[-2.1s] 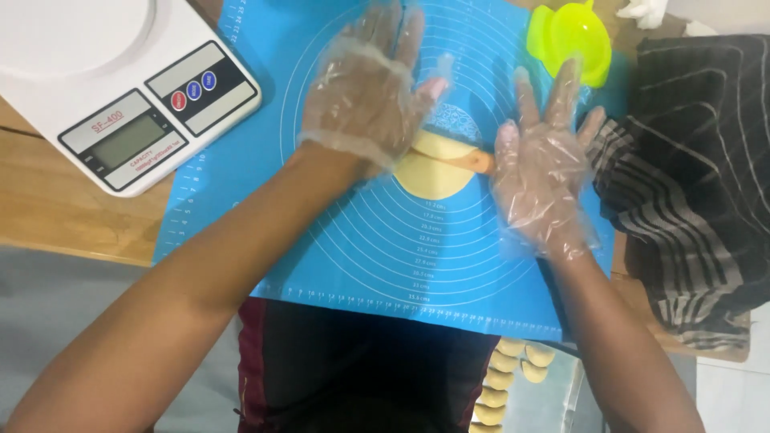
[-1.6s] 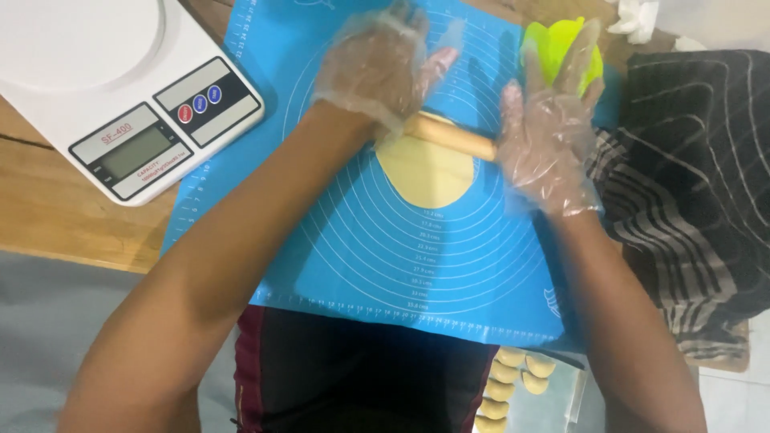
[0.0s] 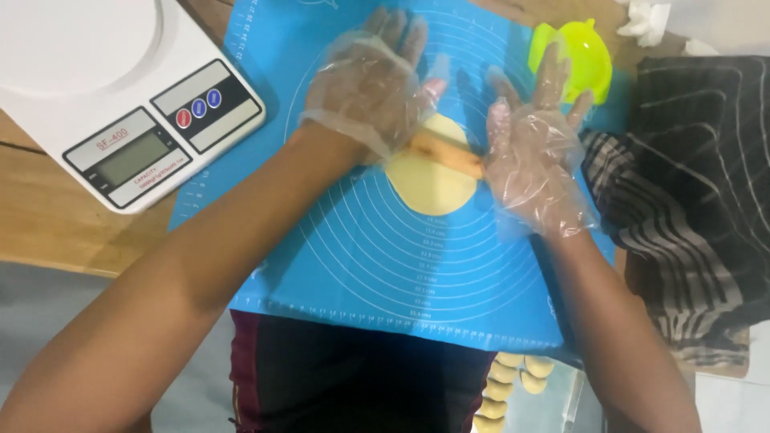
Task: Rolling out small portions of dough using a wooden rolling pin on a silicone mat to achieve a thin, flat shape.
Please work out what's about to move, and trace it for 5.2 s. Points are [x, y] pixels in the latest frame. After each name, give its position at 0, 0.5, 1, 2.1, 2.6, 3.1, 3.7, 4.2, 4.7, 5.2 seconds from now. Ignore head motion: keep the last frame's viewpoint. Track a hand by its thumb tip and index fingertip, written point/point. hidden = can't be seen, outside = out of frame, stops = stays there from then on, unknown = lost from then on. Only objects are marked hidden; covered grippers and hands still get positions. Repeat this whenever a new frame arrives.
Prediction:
wooden rolling pin: [443, 153] [433, 177] [428, 222] [444, 195] [451, 216] [449, 234] [447, 207] [460, 138] [454, 139] [465, 132]
left hand: [446, 87]/[419, 21] [407, 149]/[421, 128] [386, 207]/[383, 147] [355, 156]/[371, 125] [422, 207]/[409, 159] [410, 237]/[398, 170] [418, 185]/[397, 159] [441, 59]/outside [450, 93]/[451, 27] [473, 66]/[452, 6]
right hand: [535, 104]/[519, 54] [542, 170]/[518, 111] [463, 224]/[493, 164] [553, 210]/[527, 103] [500, 194]/[508, 136] [496, 224]/[510, 166] [483, 194]/[495, 137] [519, 74]/[539, 35] [507, 82]/[520, 43] [524, 66]/[513, 43]

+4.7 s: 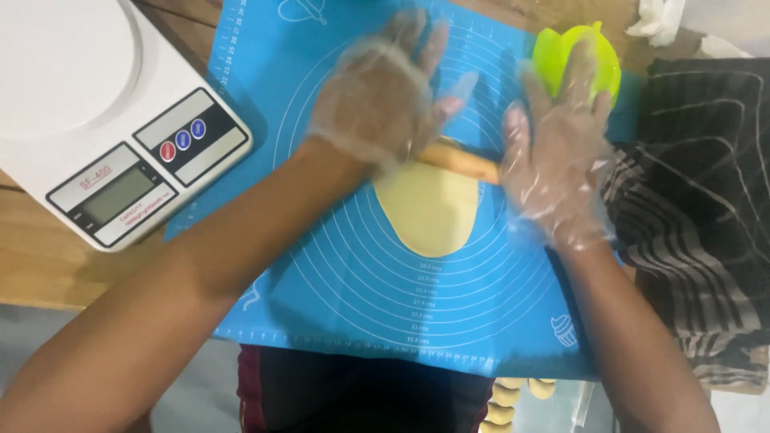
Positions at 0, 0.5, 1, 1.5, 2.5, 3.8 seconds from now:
wooden rolling pin: [455, 160] [467, 151] [463, 157] [460, 155] [471, 134] [418, 195]
left hand: [450, 111]/[450, 40] [475, 81]/[451, 17] [455, 87]/[435, 15] [427, 118]/[443, 74] [467, 76]/[440, 76] [446, 86]/[443, 23]
right hand: [509, 107]/[525, 57] [529, 86]/[517, 55] [525, 108]/[524, 67] [510, 131]/[529, 76] [562, 96]/[579, 60] [440, 203]/[463, 135]

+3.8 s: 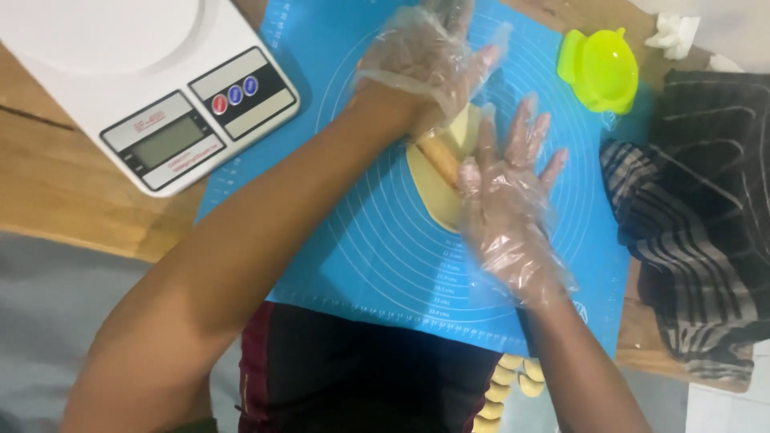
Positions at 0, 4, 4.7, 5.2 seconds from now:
wooden rolling pin: [443, 160] [479, 188] [491, 227] [493, 244]
flat pale yellow dough: [445, 168] [462, 169] [464, 174] [460, 177]
left hand: [479, 57]/outside [398, 114]/[425, 75] [427, 197]/[443, 161] [410, 221]/[440, 194]
right hand: [469, 163]/[492, 103] [535, 150]/[534, 106] [542, 205]/[547, 154] [541, 234]/[563, 182]

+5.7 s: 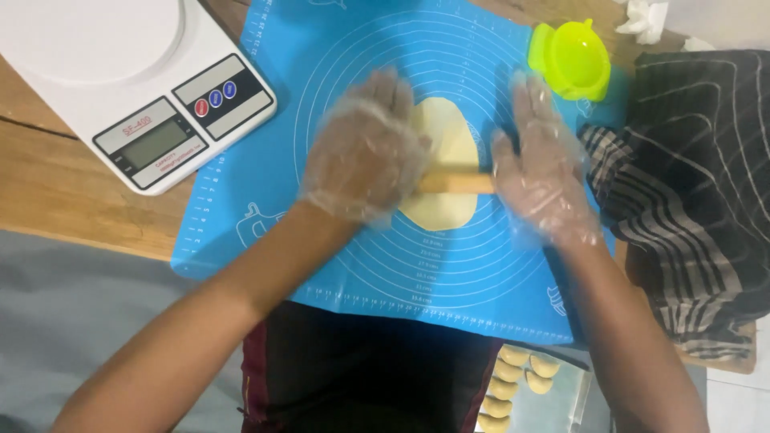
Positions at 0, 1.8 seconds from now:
wooden rolling pin: [455, 183] [464, 133]
left hand: [426, 142]/[398, 98] [477, 61]/[449, 32]
right hand: [495, 132]/[518, 76] [532, 70]/[549, 25]

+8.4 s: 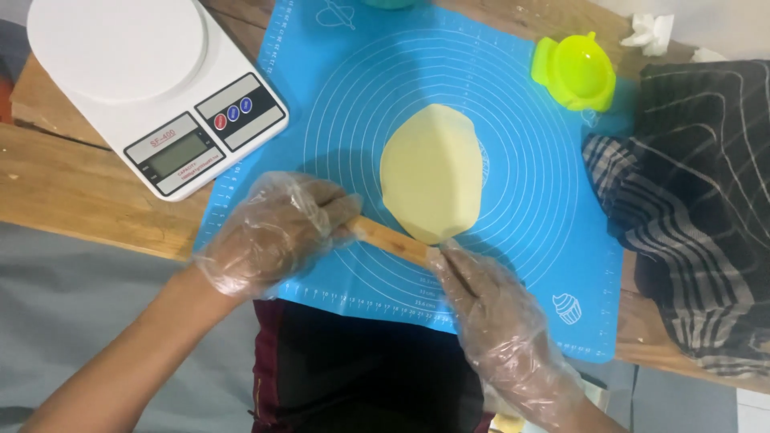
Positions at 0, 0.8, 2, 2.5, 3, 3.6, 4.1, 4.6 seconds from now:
wooden rolling pin: [399, 244] [454, 218] [487, 191] [504, 173] [508, 167] [465, 163] [457, 192] [448, 145]
left hand: [332, 213]/[324, 214] [482, 148]/[499, 90] [534, 139]/[561, 86] [554, 51]/[576, 25] [584, 86]/[598, 55] [411, 204]/[390, 222] [417, 148]/[406, 81] [378, 105]/[376, 18]
right hand: [450, 287]/[439, 257] [471, 239]/[510, 177] [496, 215]/[530, 156] [536, 180]/[562, 133] [521, 191]/[560, 135] [498, 199]/[503, 161] [483, 197]/[499, 139] [498, 123]/[521, 74]

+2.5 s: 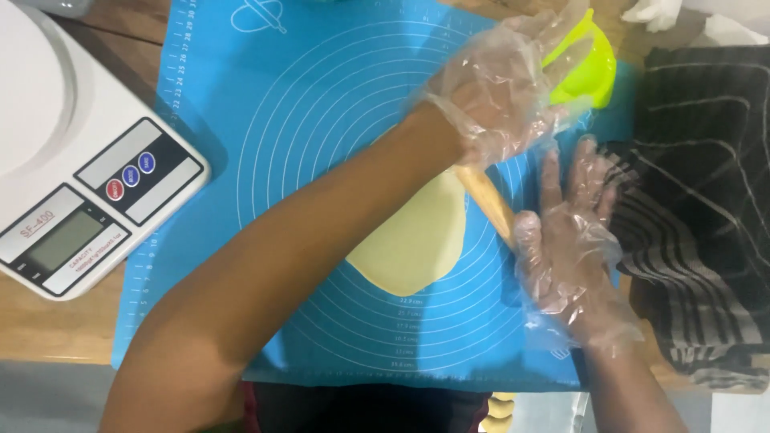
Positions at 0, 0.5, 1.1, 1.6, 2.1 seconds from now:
wooden rolling pin: [486, 198] [491, 190] [438, 198] [431, 233] [415, 181]
left hand: [544, 47]/[571, 6] [580, 88]/[598, 47] [371, 276]/[349, 292] [378, 181]/[357, 101] [323, 134]/[300, 32]
right hand: [523, 216]/[554, 149] [506, 227]/[552, 154] [479, 241]/[484, 193] [461, 241]/[478, 162] [476, 152]/[503, 80]

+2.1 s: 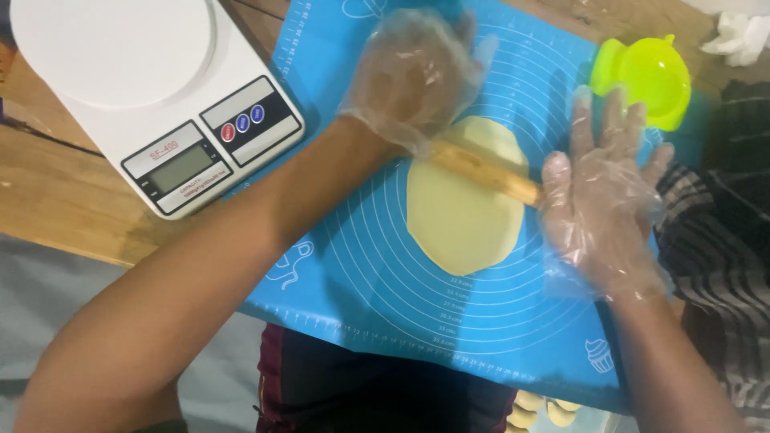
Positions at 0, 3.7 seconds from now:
wooden rolling pin: [491, 174] [480, 285]
left hand: [413, 121]/[422, 24] [375, 297]/[410, 268]
right hand: [555, 154]/[587, 93] [501, 329]/[505, 270]

